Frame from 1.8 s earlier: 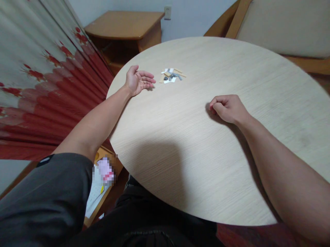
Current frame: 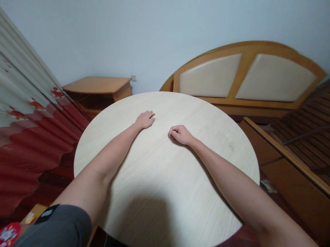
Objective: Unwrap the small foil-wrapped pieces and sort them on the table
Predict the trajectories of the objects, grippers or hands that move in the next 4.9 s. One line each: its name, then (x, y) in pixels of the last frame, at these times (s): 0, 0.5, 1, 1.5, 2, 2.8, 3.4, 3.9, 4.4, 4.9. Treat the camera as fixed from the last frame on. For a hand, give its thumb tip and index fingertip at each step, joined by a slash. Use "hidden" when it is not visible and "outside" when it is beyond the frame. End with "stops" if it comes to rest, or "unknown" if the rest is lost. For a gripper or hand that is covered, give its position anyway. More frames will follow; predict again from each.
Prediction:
pile of foil wrappers and yellow strips: (149, 116) (157, 119) (166, 122) (166, 122) (169, 124) (164, 123) stops
left hand: (154, 118)/(155, 114) (174, 122)/(175, 119) (166, 122)/(164, 113) (166, 125)/(163, 117) (167, 119)/(168, 121) (147, 109)/(140, 99) (121, 108)/(126, 111) (120, 107)/(125, 111) (158, 123)/(160, 122) (167, 132)/(167, 119)
right hand: (171, 133)/(171, 138) (179, 126)/(178, 125) (177, 122)/(175, 124) (173, 121)/(171, 122) (173, 121)/(172, 122) (173, 122)/(172, 123) (173, 122)/(173, 123) (175, 121)/(173, 122) (174, 122)/(173, 123) (172, 122)/(170, 123)

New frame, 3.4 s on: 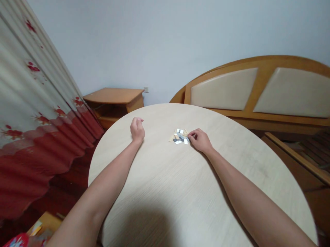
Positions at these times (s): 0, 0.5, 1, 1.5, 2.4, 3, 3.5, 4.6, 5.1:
pale yellow strip: hidden hidden hidden hidden hidden (176, 143) (176, 142) (175, 135) (175, 134)
left hand: (138, 119)/(142, 123) (136, 119)/(141, 123) (174, 137)/(176, 136) (183, 146)/(182, 132) (177, 136)/(175, 128) (175, 144)/(177, 141) (175, 143)/(176, 142) (173, 136)/(174, 136) (173, 137)/(173, 137)
right hand: (189, 136)/(189, 137) (191, 136)/(189, 136) (190, 136)/(188, 137) (188, 136)/(186, 137) (186, 138)/(187, 138) (181, 143)/(179, 143) (178, 144)/(175, 143) (177, 135)/(175, 136) (178, 136)/(177, 137)

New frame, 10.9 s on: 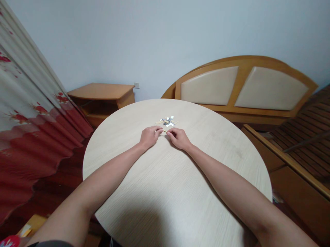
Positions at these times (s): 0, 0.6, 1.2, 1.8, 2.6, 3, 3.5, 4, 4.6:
silver-white foil wrapper: hidden hidden hidden hidden (175, 129) (175, 131) (171, 126) (170, 133) (169, 133)
left hand: (161, 130)/(163, 130) (162, 130)/(164, 128) (162, 133)/(164, 132) (159, 133)/(159, 133) (158, 134)/(158, 134) (159, 134)/(157, 135) (158, 134)/(157, 135) (158, 133)/(157, 135) (166, 135)/(166, 134)
right hand: (167, 133)/(166, 135) (169, 132)/(167, 133) (170, 130)/(167, 130) (172, 132)/(170, 126) (174, 132)/(174, 129) (178, 131)/(178, 131) (173, 127)/(172, 127) (172, 134)/(172, 134) (171, 134)/(169, 135)

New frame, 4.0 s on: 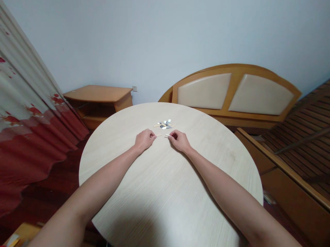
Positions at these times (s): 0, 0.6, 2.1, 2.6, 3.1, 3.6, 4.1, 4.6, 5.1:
left hand: (155, 136)/(154, 138) (163, 138)/(163, 138) (163, 137)/(164, 137) (163, 137)/(164, 137) (162, 137)/(164, 135) (163, 137)/(163, 136) (164, 137)/(163, 136) (166, 139)/(165, 138) (165, 140)/(166, 136)

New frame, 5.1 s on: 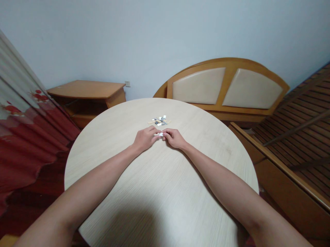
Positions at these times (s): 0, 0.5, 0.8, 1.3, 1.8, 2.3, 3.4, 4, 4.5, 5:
silver-white foil wrapper: (160, 134) (160, 132) (160, 131) (160, 132) (160, 132) (160, 131) (163, 130) (166, 131) stops
thin pale yellow strip: hidden hidden hidden hidden hidden hidden hidden hidden (170, 124) (174, 130)
right hand: (163, 134)/(161, 137) (161, 134)/(161, 132) (162, 133)/(162, 131) (162, 133)/(161, 132) (162, 133)/(161, 132) (162, 132)/(161, 132) (165, 132)/(164, 131) (169, 132)/(169, 130) (173, 126)/(169, 123) (179, 130)/(177, 131)

